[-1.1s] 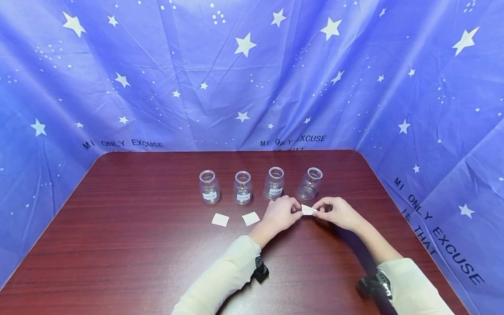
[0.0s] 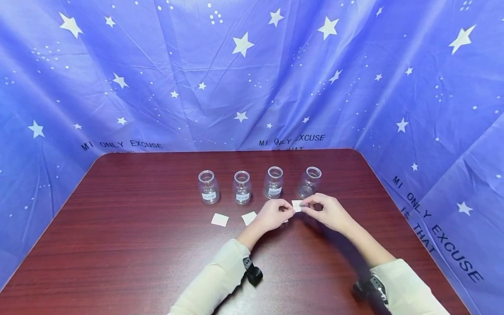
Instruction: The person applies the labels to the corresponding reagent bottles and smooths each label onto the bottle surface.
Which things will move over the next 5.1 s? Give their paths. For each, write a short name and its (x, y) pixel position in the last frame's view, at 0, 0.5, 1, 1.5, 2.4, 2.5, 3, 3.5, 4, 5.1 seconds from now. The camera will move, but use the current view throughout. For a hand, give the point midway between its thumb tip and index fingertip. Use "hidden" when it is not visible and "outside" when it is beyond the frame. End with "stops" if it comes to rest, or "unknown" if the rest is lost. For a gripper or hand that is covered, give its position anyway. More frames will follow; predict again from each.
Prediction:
white adhesive label: (297, 206) (294, 206) (293, 207) (294, 207) (298, 205) (299, 205) (304, 202) (309, 198) (316, 196) (315, 197)
white label backing paper: (297, 207) (294, 207) (292, 208) (293, 208) (298, 206) (298, 206) (300, 205) (301, 204) (309, 210) (307, 218)
left hand: (297, 213) (299, 211) (298, 209) (298, 210) (301, 211) (301, 211) (300, 213) (300, 213) (308, 219) (304, 225)
right hand: (306, 209) (302, 211) (299, 212) (299, 210) (310, 205) (311, 205) (316, 202) (322, 198) (332, 197) (330, 197)

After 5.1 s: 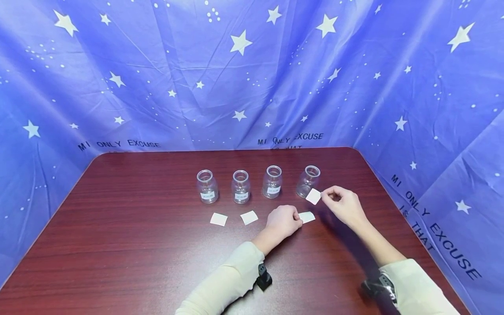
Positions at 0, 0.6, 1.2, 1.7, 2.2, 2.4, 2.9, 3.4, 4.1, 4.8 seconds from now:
white adhesive label: (313, 196) (307, 199) (300, 198) (297, 198) (296, 199) (296, 199) (295, 197) (295, 196) (306, 198) (311, 194)
left hand: (303, 224) (301, 209) (299, 202) (300, 199) (299, 197) (298, 197) (295, 199) (293, 199) (305, 200) (308, 196)
right hand: (329, 196) (321, 199) (312, 198) (308, 200) (305, 203) (303, 203) (300, 205) (305, 202) (318, 199) (322, 196)

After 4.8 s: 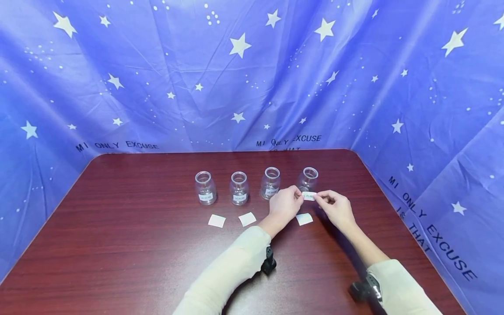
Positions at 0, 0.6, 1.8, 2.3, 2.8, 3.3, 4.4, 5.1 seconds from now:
left hand: (306, 197) (304, 196) (302, 190) (303, 186) (303, 186) (302, 183) (300, 190) (299, 191)

